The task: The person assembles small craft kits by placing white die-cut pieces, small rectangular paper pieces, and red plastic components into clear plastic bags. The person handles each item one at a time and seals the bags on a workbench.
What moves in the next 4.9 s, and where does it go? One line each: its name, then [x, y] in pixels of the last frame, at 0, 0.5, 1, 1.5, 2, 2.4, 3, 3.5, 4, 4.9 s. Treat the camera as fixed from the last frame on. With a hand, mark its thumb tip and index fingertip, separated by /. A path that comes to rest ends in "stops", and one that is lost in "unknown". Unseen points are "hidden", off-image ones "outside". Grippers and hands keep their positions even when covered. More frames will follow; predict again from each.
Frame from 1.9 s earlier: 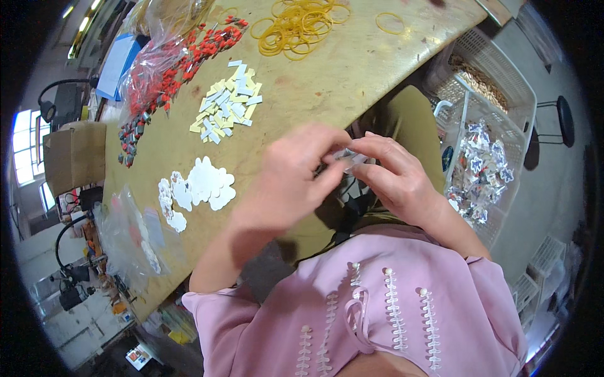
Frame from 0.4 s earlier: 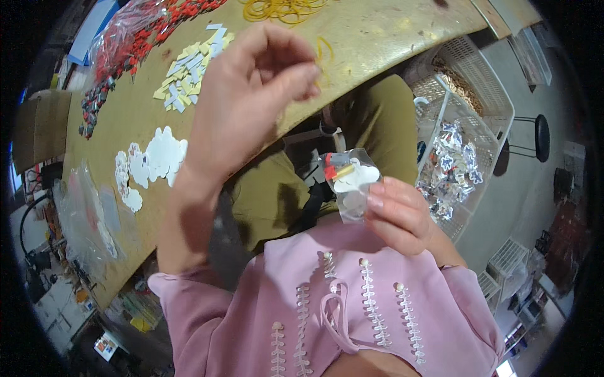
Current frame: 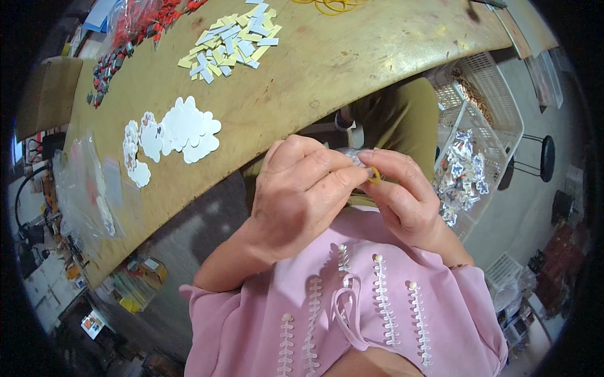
small clear zip bag: [351, 156] [349, 180] [348, 171] [352, 175] [346, 176] [337, 171] hidden hidden hidden hidden
yellow rubber band: [374, 174] [361, 174] [349, 174] [342, 177] [336, 181] hidden hidden hidden hidden hidden
small clear zip bag: hidden hidden hidden hidden hidden hidden [122, 195] [128, 194] [261, 213] [309, 156]
left hand: [341, 184]/[357, 172] [331, 202]/[341, 172] [331, 178]/[332, 168] [341, 181]/[342, 178] [325, 175]/[326, 172] [347, 168]/[340, 161] [243, 174]/[241, 177] [134, 197]/[134, 202] [269, 194]/[255, 195] [317, 180]/[320, 175]
right hand: [364, 194]/[368, 180] [355, 197]/[358, 186] [357, 182]/[362, 171] [354, 189]/[351, 177] [366, 165]/[363, 161] [360, 164]/[357, 158] [484, 145]/[479, 140] [430, 127]/[426, 120] [300, 185]/[304, 190] [338, 147]/[341, 172]

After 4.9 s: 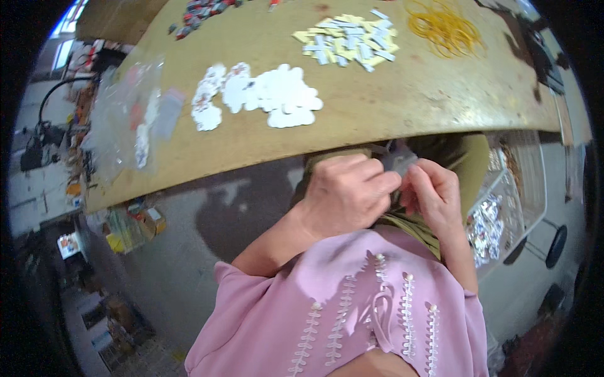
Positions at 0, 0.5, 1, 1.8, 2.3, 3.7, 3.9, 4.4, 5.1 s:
small clear zip bag: [400, 160] [366, 198] [363, 193] [364, 183] [359, 189] [331, 200] [331, 198] [344, 172] [346, 181]
white die-cut piece with purple print: hidden hidden [287, 95] [359, 171] [361, 187] [348, 199] [347, 196] hidden hidden
white die-cut piece with orange print: hidden hidden hidden hidden hidden [206, 99] [204, 99] [356, 178] hidden
left hand: [382, 186]/[389, 182] [342, 197]/[351, 185] [278, 97]/[277, 91] [334, 175]/[338, 168] [340, 192]/[348, 179] [203, 109]/[201, 100] [199, 107]/[199, 99] [329, 178]/[332, 172] [211, 43]/[211, 37]
right hand: [408, 165]/[402, 187] [387, 215]/[377, 200] [386, 207]/[379, 193] [376, 195]/[366, 184] [369, 203]/[361, 194] [370, 204]/[367, 198] [372, 206]/[366, 196] [362, 204]/[359, 185] [376, 201]/[370, 187]

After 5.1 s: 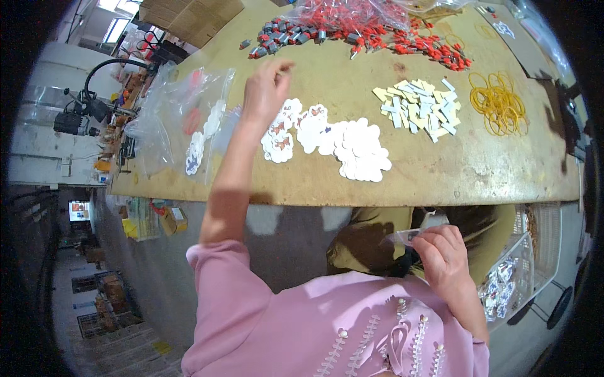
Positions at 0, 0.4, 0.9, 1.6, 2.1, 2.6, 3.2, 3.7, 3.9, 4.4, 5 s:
small clear zip bag: [403, 238] [410, 235] [421, 222] [429, 232] [429, 225] [445, 224] [436, 256] [432, 254] [430, 251] [425, 258] [436, 247]
white die-cut piece with purple print: hidden hidden [420, 223] hidden hidden hidden [443, 253] [434, 261] [428, 260] [424, 264] [435, 254]
white die-cut piece with orange print: hidden hidden hidden hidden hidden hidden [437, 238] [433, 234] [426, 230] [423, 233] [424, 238]
gray and red plastic component: hidden [269, 40] [326, 73] hidden hidden hidden [436, 254] [434, 248] [429, 250] [424, 251] [434, 241]
small red plastic component: hidden hidden hidden hidden [352, 52] [457, 226] [449, 253] [447, 250] [442, 250] [437, 250] [442, 240]
left hand: [289, 73]/[289, 66] [279, 53]/[271, 44] [319, 87]/[317, 69] [418, 218]/[425, 214] [352, 58]/[341, 54] [446, 222]/[457, 216] [434, 219]/[447, 225] [427, 227]/[430, 231] [430, 233]/[433, 235] [427, 239]/[431, 234] [415, 234]/[419, 233]
right hand: [417, 256]/[416, 243] [423, 254]/[422, 241] [425, 245]/[429, 231] [427, 251]/[426, 235] [437, 248]/[439, 238] [441, 243]/[448, 232] [438, 283]/[439, 281] [437, 280]/[442, 276] [434, 282]/[436, 281] [431, 282]/[434, 281] [441, 278]/[445, 263]

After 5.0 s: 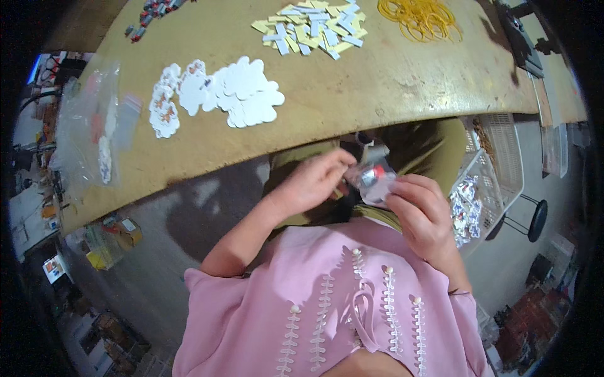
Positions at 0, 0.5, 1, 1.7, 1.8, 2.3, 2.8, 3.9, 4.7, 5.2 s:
small clear zip bag: [374, 181] [372, 181] [368, 174] [362, 171] [364, 171] [367, 172] [363, 173] [366, 174] [373, 186] [375, 191]
white die-cut piece with orange print: [357, 174] hidden hidden hidden hidden hidden hidden hidden [364, 161] [365, 180]
small red plastic component: [379, 172] hidden hidden hidden hidden hidden hidden hidden [376, 150] [381, 173]
small yellow and white paper strips: hidden hidden [295, 48] [301, 51] [303, 50] [279, 46] hidden [366, 168] [362, 182] hidden
left hand: [346, 171]/[352, 170] [303, 55]/[303, 44] [293, 49]/[289, 52] [303, 57]/[296, 52] [300, 57]/[294, 52] [286, 48]/[281, 48] [298, 56]/[296, 52] [358, 173]/[369, 158] [356, 167]/[364, 153] [348, 169]/[353, 163]
right hand: [390, 215]/[388, 198] [389, 198]/[387, 186] [387, 191]/[386, 180] [381, 188]/[380, 177] [383, 187]/[382, 177] [384, 186]/[386, 177] [381, 190]/[379, 179] [369, 198]/[374, 180] [388, 218]/[387, 215] [393, 219]/[393, 211]

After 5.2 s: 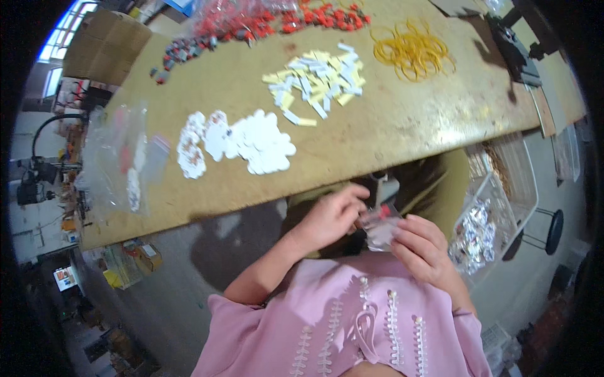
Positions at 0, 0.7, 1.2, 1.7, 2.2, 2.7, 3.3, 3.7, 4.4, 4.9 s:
small clear zip bag: [379, 227] [386, 227] [398, 231] [393, 221] [391, 234] [390, 223] [392, 208] [388, 208] [379, 215] [375, 218]
white die-cut piece with purple print: [380, 234] [387, 232] [400, 236] [397, 237] [393, 239] [392, 231] hidden hidden hidden hidden
white die-cut piece with orange print: [370, 217] [380, 213] [393, 215] [388, 215] [384, 216] [385, 210] hidden hidden hidden hidden
small red plastic component: [384, 210] [394, 206] [406, 208] [402, 203] [400, 204] [400, 204] hidden hidden hidden hidden
small red plastic component: hidden [327, 15] [367, 86] [409, 224] [401, 209] [400, 207] hidden hidden hidden hidden
yellow rubber band: hidden hidden hidden hidden hidden [403, 75] [407, 170] [387, 210] hidden hidden
left hand: [357, 206]/[361, 201] [330, 21]/[330, 11] [310, 7]/[303, 4] [394, 221]/[404, 212] [352, 116]/[349, 105] [395, 79]/[391, 74] [398, 176]/[397, 166] [369, 217]/[384, 211] [370, 229]/[376, 206] [362, 209]/[365, 207]
right hand: [397, 251]/[395, 244] [396, 254]/[396, 250] [406, 255]/[408, 253] [398, 241]/[403, 229] [398, 263]/[401, 262] [397, 252]/[401, 249] [401, 225]/[405, 217] [389, 227]/[392, 218] [391, 224]/[393, 217] [395, 212]/[393, 210]

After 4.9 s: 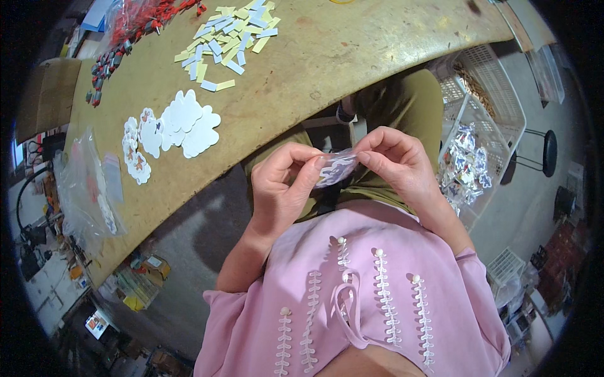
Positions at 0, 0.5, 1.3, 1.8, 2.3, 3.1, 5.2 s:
small clear zip bag: hidden hidden [108, 184] [115, 176] [277, 180] [306, 140] [283, 184]
left hand: [318, 161]/[322, 158] [336, 174]/[331, 171] [155, 160]/[152, 161] [122, 183]/[122, 184] [271, 174]/[268, 168] [309, 166]/[316, 155] [280, 193]/[282, 179]
right hand: [359, 156]/[356, 154] [363, 164]/[362, 161] [475, 134]/[475, 128] [397, 129]/[388, 120] [304, 169]/[304, 174] [327, 149]/[336, 162] [311, 192]/[295, 179]

